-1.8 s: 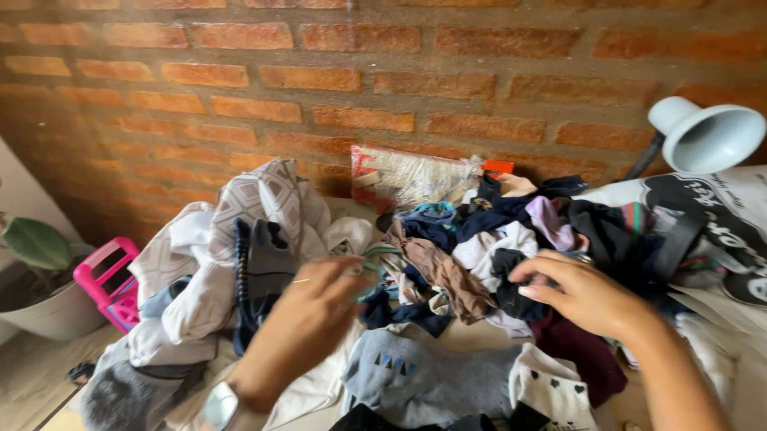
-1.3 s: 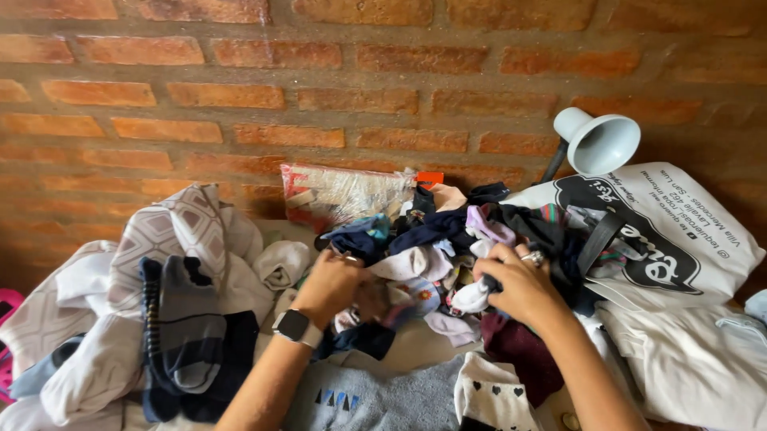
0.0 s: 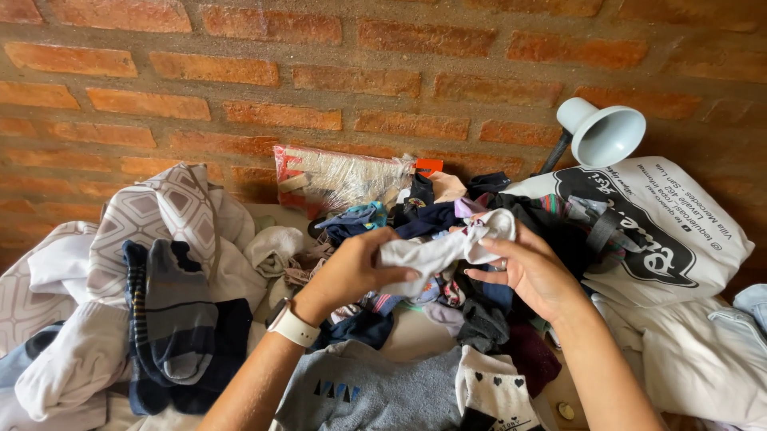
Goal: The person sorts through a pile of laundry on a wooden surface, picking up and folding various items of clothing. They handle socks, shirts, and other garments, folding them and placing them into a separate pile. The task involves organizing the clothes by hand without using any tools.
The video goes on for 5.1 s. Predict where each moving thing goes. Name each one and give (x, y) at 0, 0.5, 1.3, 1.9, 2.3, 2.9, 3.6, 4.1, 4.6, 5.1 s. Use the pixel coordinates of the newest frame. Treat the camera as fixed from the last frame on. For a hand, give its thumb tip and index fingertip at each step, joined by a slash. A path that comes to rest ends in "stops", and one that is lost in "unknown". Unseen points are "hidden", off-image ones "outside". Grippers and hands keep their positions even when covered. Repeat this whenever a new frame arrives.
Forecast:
white sock with maroon logo: (441, 251) (402, 249) (421, 322) (453, 430) (453, 430) (453, 430) (453, 430) (453, 430) (366, 388) (406, 314)
white sock with maroon logo: hidden hidden hidden hidden (579, 407) (621, 413) (466, 259) (475, 367) (487, 324) (512, 334)
black and white sock with hearts: (495, 395) (495, 395) (504, 412) (511, 422) (606, 391) (649, 371) (566, 373) (518, 406) stops
left hand: (414, 280)/(402, 258) (351, 196)/(346, 203) (405, 240)/(412, 246) (389, 350)/(383, 331) (485, 399)/(476, 403) (614, 339)/(587, 371) (443, 224)/(452, 223) (468, 323)/(465, 285) (329, 372)/(299, 357) (392, 253)/(370, 257)
right hand: (483, 240)/(475, 217) (489, 282)/(481, 267) (454, 395)/(444, 343) (498, 419)/(515, 359) (611, 345)/(590, 322) (618, 340)/(601, 333) (565, 343)/(585, 303) (477, 298)/(463, 293) (492, 288)/(470, 244) (538, 285)/(532, 268)

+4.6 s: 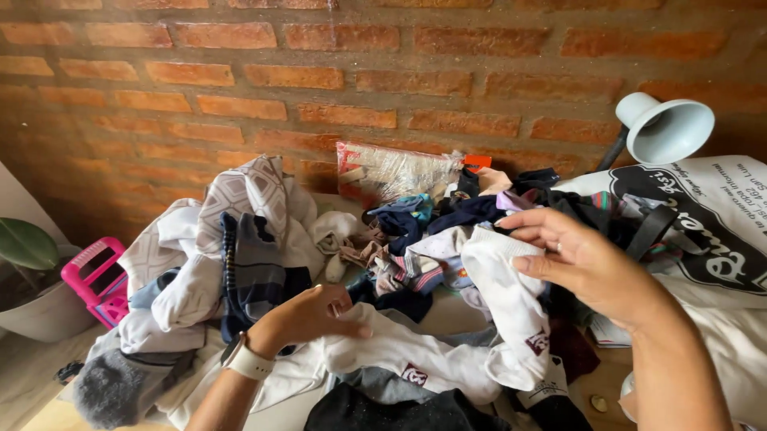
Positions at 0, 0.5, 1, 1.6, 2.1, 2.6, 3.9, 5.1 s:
white sock with maroon logo: (401, 353) (436, 282) (474, 293) (469, 245) (462, 260) (475, 254) (468, 281) (470, 237)
white sock with maroon logo: (509, 299) (528, 305) (505, 292) (478, 244) (472, 257) (482, 258) (469, 286) (473, 240)
left hand: (369, 332)/(347, 320) (427, 230)/(408, 233) (480, 227)/(487, 240) (464, 222)/(470, 209) (475, 239)/(472, 231) (472, 245)/(476, 233) (458, 268)/(475, 277) (469, 239)/(463, 209)
right hand: (515, 266)/(499, 228) (557, 264)/(551, 247) (484, 230)/(523, 222) (492, 223)/(484, 225) (487, 224)/(492, 226) (482, 232)/(483, 233) (469, 248)/(465, 257) (504, 214)/(500, 220)

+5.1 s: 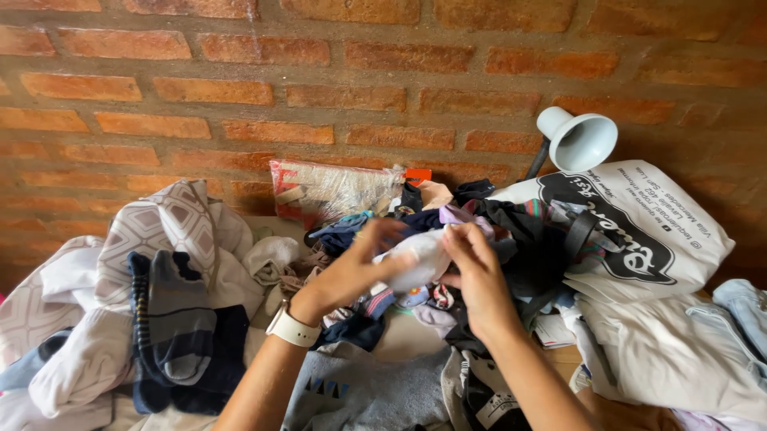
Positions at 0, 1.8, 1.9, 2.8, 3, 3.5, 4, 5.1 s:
white sock with maroon logo: (415, 260) hidden outside stops
black ankle sock with small logo: (473, 190) (474, 152) (473, 157) (413, 342) (416, 385) (407, 405) (457, 354) (533, 313)
right hand: (447, 230)/(443, 237) (507, 126)/(512, 131) (501, 121)/(502, 128) (465, 317)/(436, 294) (454, 333)/(437, 306) outside/(374, 425) (460, 324)/(460, 271) (546, 265)/(545, 239)

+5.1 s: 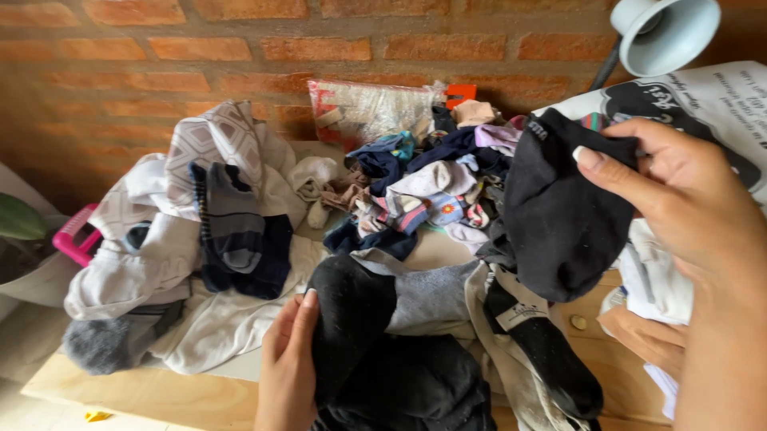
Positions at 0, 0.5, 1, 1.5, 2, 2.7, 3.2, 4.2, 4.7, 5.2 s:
black ankle sock with small logo: (563, 210) (432, 309) (602, 195) (583, 197) (548, 221) (579, 359) (531, 407) (526, 203) (482, 205) (481, 201)
black sock with size print: hidden hidden hidden hidden (410, 394) (410, 394) (405, 367) (390, 175) (439, 180) (442, 181)
plain black sock: (348, 314) (311, 293) (326, 345) (298, 280) (385, 321) (320, 313) (325, 305) hidden hidden hidden
left hand: (311, 297)/(321, 313) (254, 269)/(273, 290) (452, 429)/(417, 348) (286, 260)/(289, 278) (390, 337)/(376, 352) (302, 298)/(313, 315) (318, 318)/(325, 322) (418, 149)/(400, 162) (462, 149)/(455, 184) (453, 140)/(456, 171)
right hand: (585, 158)/(590, 132) (439, 251)/(436, 245) (653, 118)/(642, 100) (620, 124)/(621, 116) (567, 165)/(568, 149) (530, 297)/(479, 291) (489, 352)/(479, 343) (510, 145)/(522, 101) (496, 128)/(491, 112) (472, 150)/(473, 133)

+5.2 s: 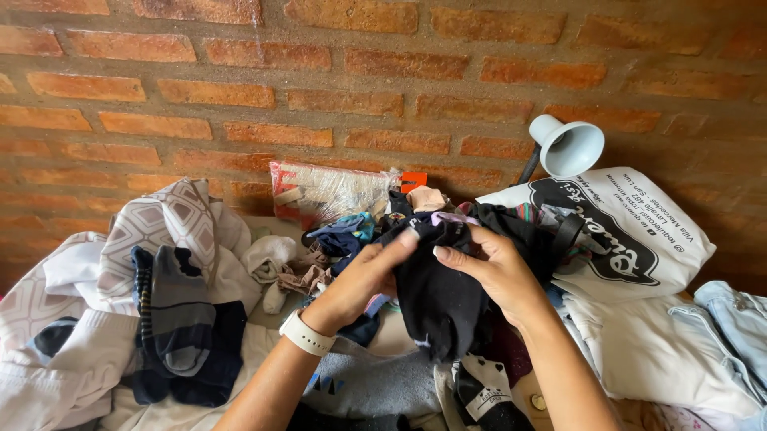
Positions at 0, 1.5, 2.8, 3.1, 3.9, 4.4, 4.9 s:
black ankle sock with small logo: (446, 293) (337, 292) (421, 284) (452, 268) (466, 266) (466, 279) (535, 261)
black sock with size print: (415, 281) (318, 227) (397, 262) (380, 257) (384, 265) stops
left hand: (419, 238)/(420, 263) (318, 244)/(324, 261) (390, 221)/(387, 241) (355, 206)/(367, 223) (353, 203)/(365, 217) stops
right hand: (436, 247)/(434, 229) (379, 312)/(385, 314) (438, 228)/(429, 249) (478, 214)/(467, 217) (481, 214)/(471, 208) (488, 216)/(472, 222) (564, 197)/(556, 205)

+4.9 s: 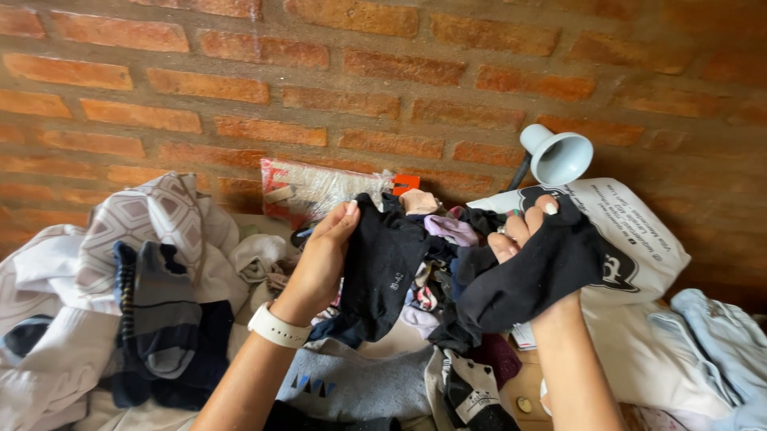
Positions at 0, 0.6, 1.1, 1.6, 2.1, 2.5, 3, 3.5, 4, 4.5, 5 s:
black ankle sock with small logo: (533, 269) (537, 275) (465, 282) (475, 350) (447, 370) (448, 332) (441, 302) (477, 258) (444, 226) (507, 270) (556, 300)
black sock with size print: (383, 266) (388, 249) (397, 264) (395, 271) (328, 279) (322, 272) (356, 346) (389, 360) stops
left hand: (353, 206)/(365, 219) (405, 235)/(396, 234) (422, 245)/(409, 237) (410, 228)/(401, 221) (272, 176)/(257, 199) (349, 225)/(328, 217) (429, 308)/(428, 285) (433, 311)/(431, 289) (351, 211)/(368, 213) (467, 344)/(484, 320) (463, 300)/(455, 324)
right hand: (563, 208)/(556, 215) (536, 214)/(512, 224) (474, 231)/(467, 235) (398, 320)/(400, 315) (385, 347)/(425, 331) (420, 270)/(408, 257) (466, 234)/(458, 228) (513, 208)/(509, 218) (527, 207)/(510, 213) (542, 214)/(541, 231) (528, 227)/(512, 234)

